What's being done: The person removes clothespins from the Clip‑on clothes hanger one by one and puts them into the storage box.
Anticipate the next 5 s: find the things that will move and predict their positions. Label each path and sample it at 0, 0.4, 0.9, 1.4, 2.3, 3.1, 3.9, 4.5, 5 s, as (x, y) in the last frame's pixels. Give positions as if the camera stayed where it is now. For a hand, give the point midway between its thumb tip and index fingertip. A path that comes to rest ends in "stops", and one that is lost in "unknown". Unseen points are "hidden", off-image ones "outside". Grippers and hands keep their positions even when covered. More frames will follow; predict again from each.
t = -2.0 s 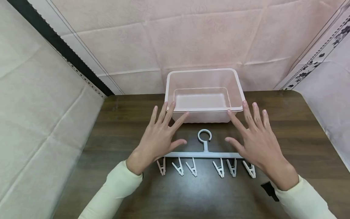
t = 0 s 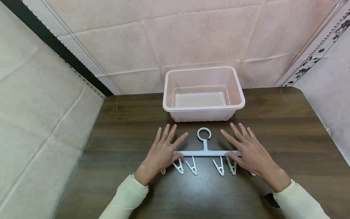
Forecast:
light blue clip hanger: (206, 153) (206, 153) (206, 153) (205, 153) (206, 153) (206, 149) (208, 144) (206, 140) (205, 137)
gray-blue clothespin: (232, 167) (232, 167) (232, 167) (232, 168) (234, 168) (236, 164) (240, 159) (241, 156) (241, 151)
left hand: (184, 144) (184, 147) (181, 152) (180, 154) (177, 152) (177, 151) (176, 146) (174, 144) (175, 140)
right hand: (222, 143) (223, 146) (224, 149) (225, 151) (228, 154) (229, 150) (232, 144) (232, 140) (232, 136)

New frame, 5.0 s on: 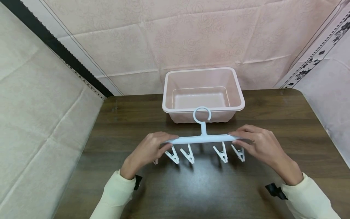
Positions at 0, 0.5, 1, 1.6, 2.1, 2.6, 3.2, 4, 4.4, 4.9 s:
light blue clip hanger: (204, 139) (202, 137) (199, 135) (196, 133) stops
white clothespin: hidden hidden hidden (251, 133) (248, 139) (247, 134) (251, 134) (257, 134) (259, 133) (261, 132)
gray-blue clothespin: (240, 154) (238, 150) (235, 146) (231, 143) (229, 142) (229, 139) (228, 139) (229, 140) (230, 139) (233, 142)
left hand: (174, 142) (175, 140) (174, 139) (171, 137) (169, 136) (168, 135) (168, 135) (169, 138) stops
right hand: (231, 138) (228, 135) (226, 132) (233, 126) (250, 121) (251, 131) (250, 132) (257, 133) (258, 132) (260, 130)

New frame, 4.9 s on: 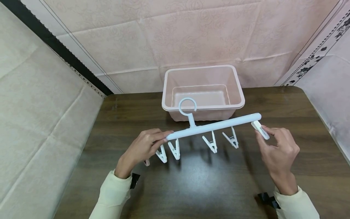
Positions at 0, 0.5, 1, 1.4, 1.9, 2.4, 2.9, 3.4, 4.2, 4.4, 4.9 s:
white clothespin: (261, 130) (264, 130) (265, 132) (264, 129) (258, 123) (250, 109) (244, 99) (234, 94) (225, 95) (224, 95) hidden
gray-blue clothespin: (232, 140) (233, 139) (232, 136) (231, 138) (229, 138) (227, 138) (226, 138) (225, 139) stops
right hand: (260, 128) (265, 128) (267, 131) (266, 127) (258, 122) (252, 109) (244, 99) (235, 93) (224, 95) (223, 95) (222, 94)

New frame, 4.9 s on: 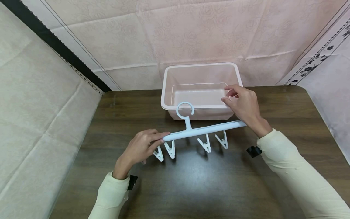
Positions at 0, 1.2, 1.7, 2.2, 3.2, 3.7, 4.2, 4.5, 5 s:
gray-blue clothespin: (223, 141) (224, 141) (225, 141) (227, 141) (226, 137) stops
right hand: (223, 93) (229, 96) (233, 107) (234, 114) (235, 126) (234, 131) (229, 134) (227, 134) (226, 134)

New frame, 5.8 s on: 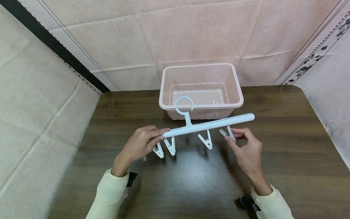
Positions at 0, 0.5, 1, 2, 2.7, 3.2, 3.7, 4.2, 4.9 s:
gray-blue clothespin: (229, 134) (231, 134) (232, 134) (234, 132) (236, 135) (239, 135) (239, 124) (238, 106) (228, 95)
right hand: (228, 134) (229, 133) (230, 132) (233, 131) (236, 135) (241, 135) (240, 124) (238, 106) (227, 95)

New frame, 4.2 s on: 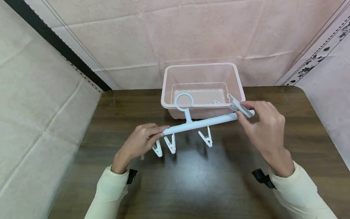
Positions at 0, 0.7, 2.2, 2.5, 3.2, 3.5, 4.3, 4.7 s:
gray-blue clothespin: (240, 106) (230, 95) hidden (210, 103) stops
right hand: (239, 107) (229, 95) (222, 95) (223, 91) (228, 100) (227, 106) (222, 118) (218, 126)

